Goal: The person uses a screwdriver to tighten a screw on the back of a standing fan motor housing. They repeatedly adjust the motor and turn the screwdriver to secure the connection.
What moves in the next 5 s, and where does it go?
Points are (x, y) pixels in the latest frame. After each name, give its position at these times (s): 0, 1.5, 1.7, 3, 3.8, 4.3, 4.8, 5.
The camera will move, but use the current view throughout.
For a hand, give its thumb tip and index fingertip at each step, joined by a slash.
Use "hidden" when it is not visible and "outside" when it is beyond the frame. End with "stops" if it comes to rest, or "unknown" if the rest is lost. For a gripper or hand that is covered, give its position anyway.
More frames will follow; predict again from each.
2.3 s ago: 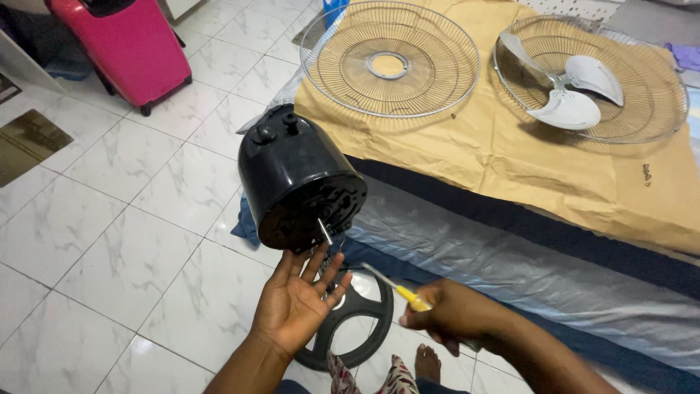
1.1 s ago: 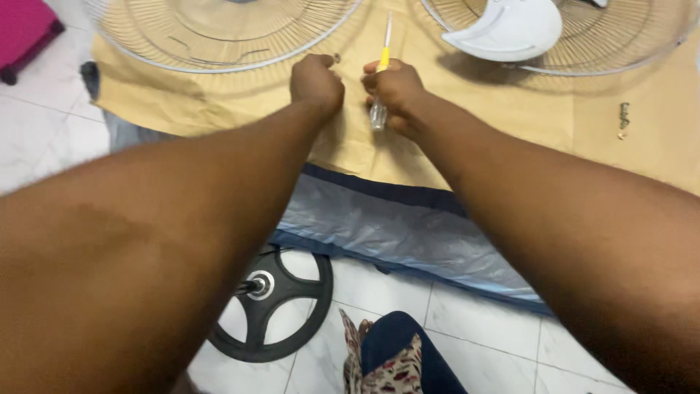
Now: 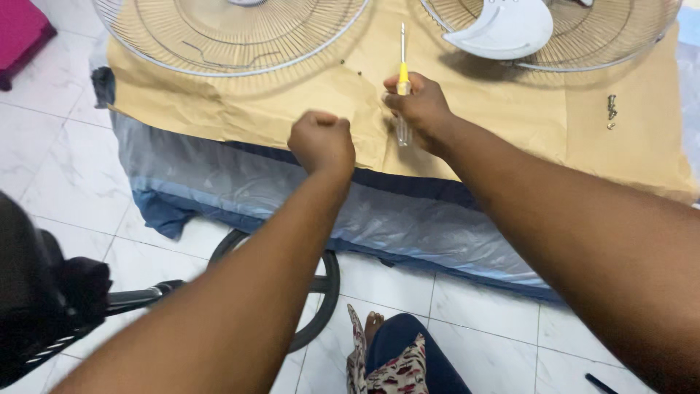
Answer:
yellow-handled screwdriver: (404, 79) outside outside outside outside outside outside outside
black standing fan motor housing: (38, 290) (38, 290) (38, 290) (38, 290) (38, 290) (38, 290) outside outside
small metal screw: hidden (108, 360) (101, 368) (82, 350) (37, 323) (39, 319) (36, 304) (49, 305)
left hand: (342, 120)/(336, 122) (87, 381)/(118, 349) (75, 373)/(106, 342) (54, 372)/(86, 332) (13, 333)/(53, 297) (19, 330)/(51, 305) (25, 317)/(51, 300) (28, 316)/(51, 297)
right hand: (383, 96)/(387, 82) outside outside outside outside outside outside outside

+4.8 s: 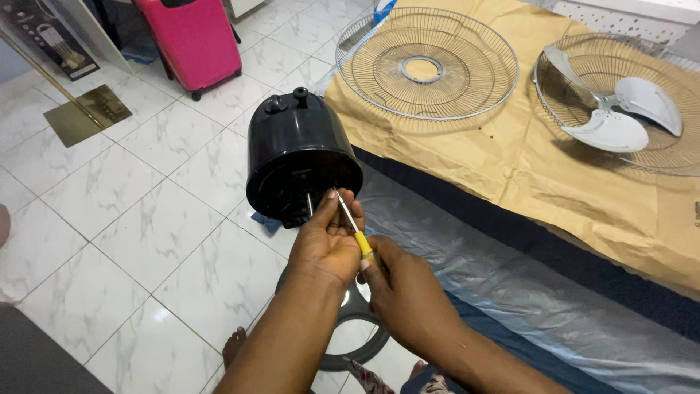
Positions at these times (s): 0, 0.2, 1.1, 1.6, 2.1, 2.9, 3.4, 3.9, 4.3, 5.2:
yellow-handled screwdriver: (364, 244) (362, 243) (362, 238) (366, 234) (368, 236) (366, 237) (352, 232) (355, 239) (351, 239) (358, 236)
left hand: (333, 194)/(337, 193) (331, 195)/(334, 192) (337, 210)/(338, 190) (332, 213)/(335, 188) (329, 221)/(335, 194) (317, 204)/(331, 195) (317, 197)/(329, 194) (328, 195)/(341, 195) (328, 194)/(342, 192) (326, 200)/(331, 199)
right hand: (363, 261)/(358, 256) (363, 261)/(360, 263) (357, 253)/(355, 244) (361, 250)/(373, 226) (362, 248)/(389, 258) (359, 248)/(374, 274) (355, 239)/(356, 278) (343, 249)/(373, 276) (340, 252)/(369, 268) (368, 246)/(382, 277)

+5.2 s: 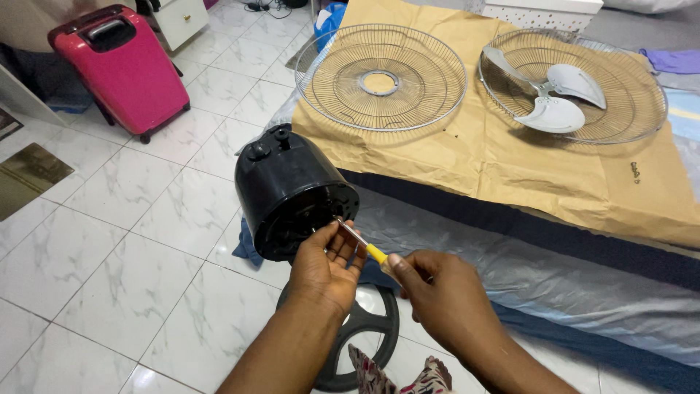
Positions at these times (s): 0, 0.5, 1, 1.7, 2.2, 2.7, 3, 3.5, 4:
yellow-handled screwdriver: (377, 255) (370, 256) (373, 264) (380, 257) (373, 262) (375, 264) (373, 265) (383, 271) (386, 268)
right hand: (390, 262)/(408, 289) (381, 256)/(379, 297) (373, 278)/(383, 291) (384, 267)/(400, 283) (382, 258)/(380, 296) (371, 280)/(381, 286) (371, 283)/(381, 287) (381, 290)/(391, 290) (381, 284)/(396, 287)

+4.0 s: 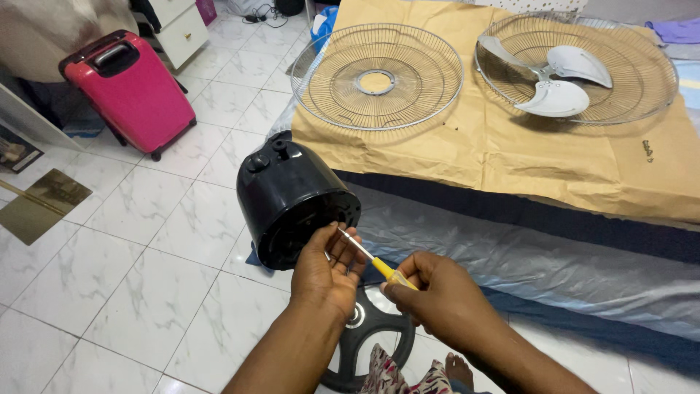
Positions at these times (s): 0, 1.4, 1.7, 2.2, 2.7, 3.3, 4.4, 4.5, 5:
yellow-handled screwdriver: (385, 269) (390, 271) (387, 259) (390, 271) (394, 237) (382, 232) (264, 333) (255, 341) (294, 301)
black standing fan motor housing: (295, 202) (295, 202) (295, 202) (295, 202) (297, 212) (298, 206) (293, 229) stops
left hand: (332, 226)/(338, 227) (338, 257)/(345, 256) (353, 274)/(366, 279) (352, 283)/(366, 295) (310, 256)/(222, 161) (288, 243)/(265, 151) (246, 287)/(269, 298) (245, 296)/(266, 293) (242, 135)/(227, 171)
right hand: (381, 286)/(397, 287) (374, 289)/(371, 274) (373, 275)/(365, 273) (370, 288)/(368, 287) (376, 234)/(368, 233) (360, 230)/(352, 223) (252, 348)/(262, 335) (241, 354)/(240, 332) (247, 306)/(334, 255)

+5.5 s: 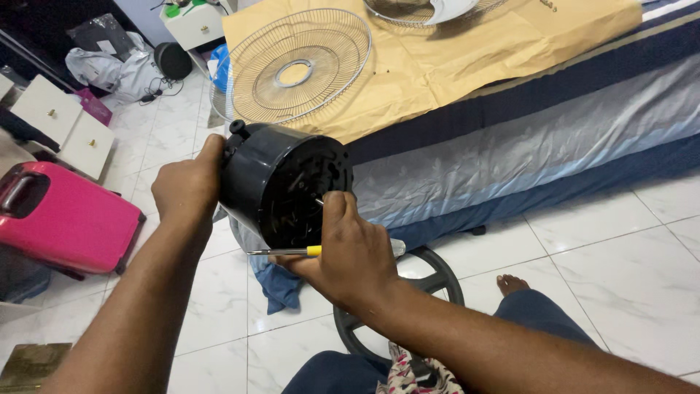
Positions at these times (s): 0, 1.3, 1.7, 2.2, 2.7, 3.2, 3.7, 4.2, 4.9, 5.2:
yellow-handled screwdriver: (314, 251) (368, 195) (369, 183) (369, 175) (389, 160) (396, 164) (376, 213) (392, 204) (379, 168) (416, 195)
black standing fan motor housing: (284, 184) (288, 190) (299, 185) (297, 191) (294, 190) (286, 180) stops
left hand: (220, 140)/(213, 177) (215, 148)/(217, 191) (223, 146)/(223, 191) (225, 150)/(225, 194) (225, 145)/(224, 191) (282, 281)/(275, 266) (365, 248)/(368, 231) (380, 233)/(389, 227) (355, 200)/(363, 199) (341, 196)/(346, 195)
right hand: (273, 261)/(328, 205) (320, 223)/(349, 177) (335, 220)/(345, 147) (344, 206)/(350, 161) (361, 194)/(359, 153) (375, 196)/(366, 200) (384, 244)/(372, 235) (394, 222)/(388, 219) (375, 190)/(362, 174) (414, 212)/(410, 213)

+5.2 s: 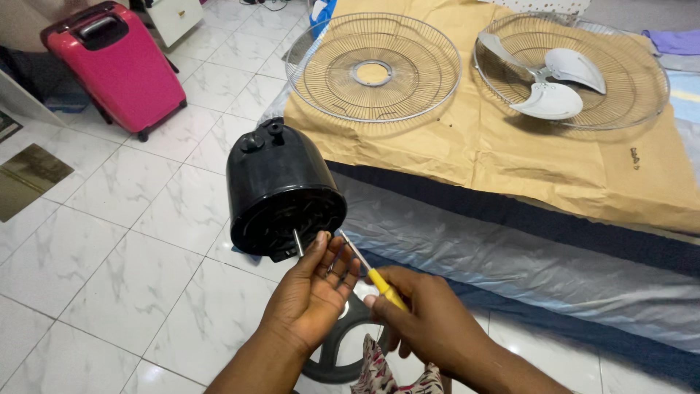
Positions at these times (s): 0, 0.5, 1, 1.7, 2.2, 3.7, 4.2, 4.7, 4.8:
yellow-handled screwdriver: (382, 285) (376, 291) (371, 287) (362, 283) (361, 281) (354, 269) (354, 267) (359, 263) (357, 259)
small metal screw: (326, 233) (330, 236) (331, 234) (324, 229) (325, 226) (319, 218) (321, 216) (324, 211) (324, 209)
left hand: (320, 239)/(327, 238) (320, 238)/(332, 239) (323, 235)/(333, 236) (318, 232)/(329, 231) (320, 230)/(333, 229) (314, 226)/(332, 226) (316, 230)/(332, 228) (299, 228)/(324, 216) (307, 226)/(326, 215)
right hand: (367, 302)/(368, 295) (359, 305)/(358, 288) (357, 304)/(358, 287) (348, 299)/(350, 282) (348, 295)/(350, 277) (342, 282)/(350, 269) (343, 281)/(352, 279) (350, 277)/(365, 273) (353, 275)/(359, 276)

